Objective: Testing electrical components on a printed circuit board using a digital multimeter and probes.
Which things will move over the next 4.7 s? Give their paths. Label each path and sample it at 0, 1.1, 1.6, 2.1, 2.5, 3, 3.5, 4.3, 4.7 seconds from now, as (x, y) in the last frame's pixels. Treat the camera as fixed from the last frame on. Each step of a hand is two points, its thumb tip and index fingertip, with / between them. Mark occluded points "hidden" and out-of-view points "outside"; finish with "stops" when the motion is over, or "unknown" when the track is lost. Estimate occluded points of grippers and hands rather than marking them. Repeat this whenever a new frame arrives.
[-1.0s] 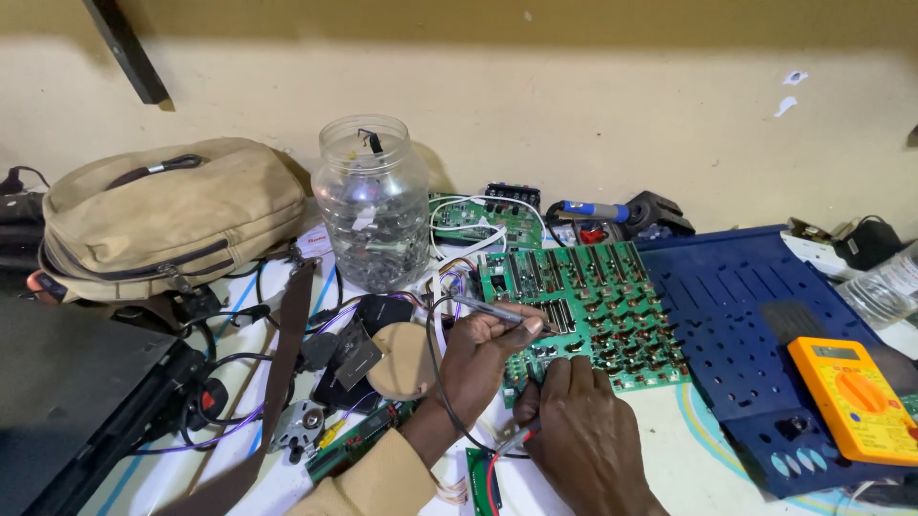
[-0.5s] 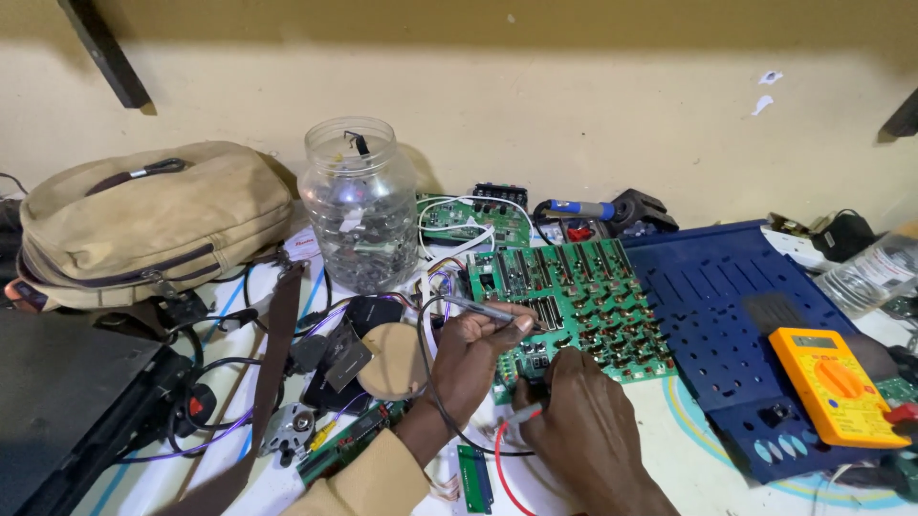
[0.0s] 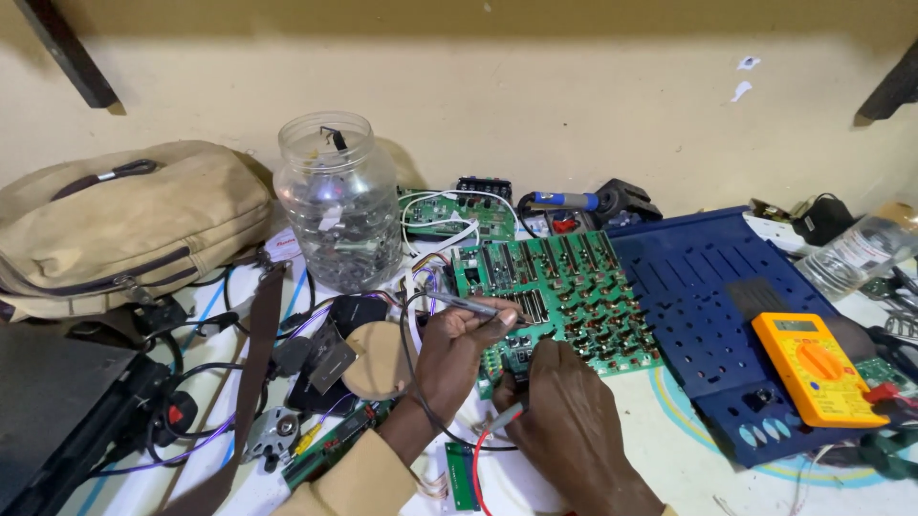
grey multimeter probe with black lead: (475, 307) (457, 311) (446, 373) (452, 375) (454, 384) (449, 383) (474, 385) (407, 360) (403, 367)
grey multimeter probe with red lead: (508, 416) (598, 394) (629, 379) (620, 393) (604, 398) (544, 408) (545, 403) (548, 409) (554, 413)
left hand: (513, 318)/(521, 311) (497, 321)/(508, 315) (491, 375)/(490, 368) (495, 375)/(492, 365) (497, 380)/(494, 372) (490, 379)/(489, 374) (504, 388)/(512, 378) (438, 358)/(480, 349) (428, 349)/(458, 339)
right hand: (512, 399)/(537, 380) (553, 385)/(545, 377) (572, 348)/(556, 361) (562, 354)/(548, 361) (549, 373)/(535, 372) (531, 390)/(520, 371) (534, 388)/(520, 368) stops

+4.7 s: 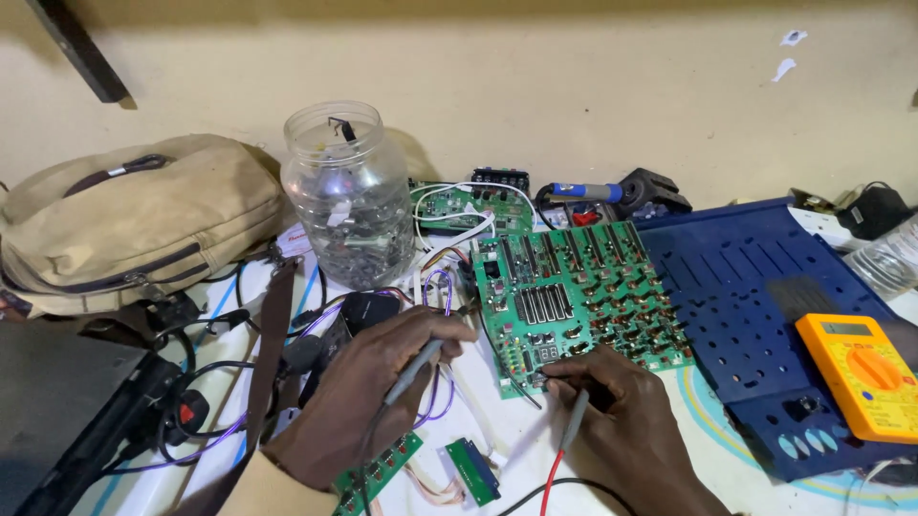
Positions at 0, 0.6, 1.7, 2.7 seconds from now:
grey multimeter probe with black lead: (413, 370) (485, 444) hidden (495, 383)
grey multimeter probe with red lead: (575, 417) (604, 443) (615, 437) (596, 429)
left hand: (440, 350)/(472, 339) (535, 435)/(577, 415) (453, 414)/(496, 380) (477, 400)/(491, 387)
right hand: (554, 385)/(539, 372) (551, 411)/(533, 350) (556, 402)/(547, 372) (552, 386)/(548, 380)

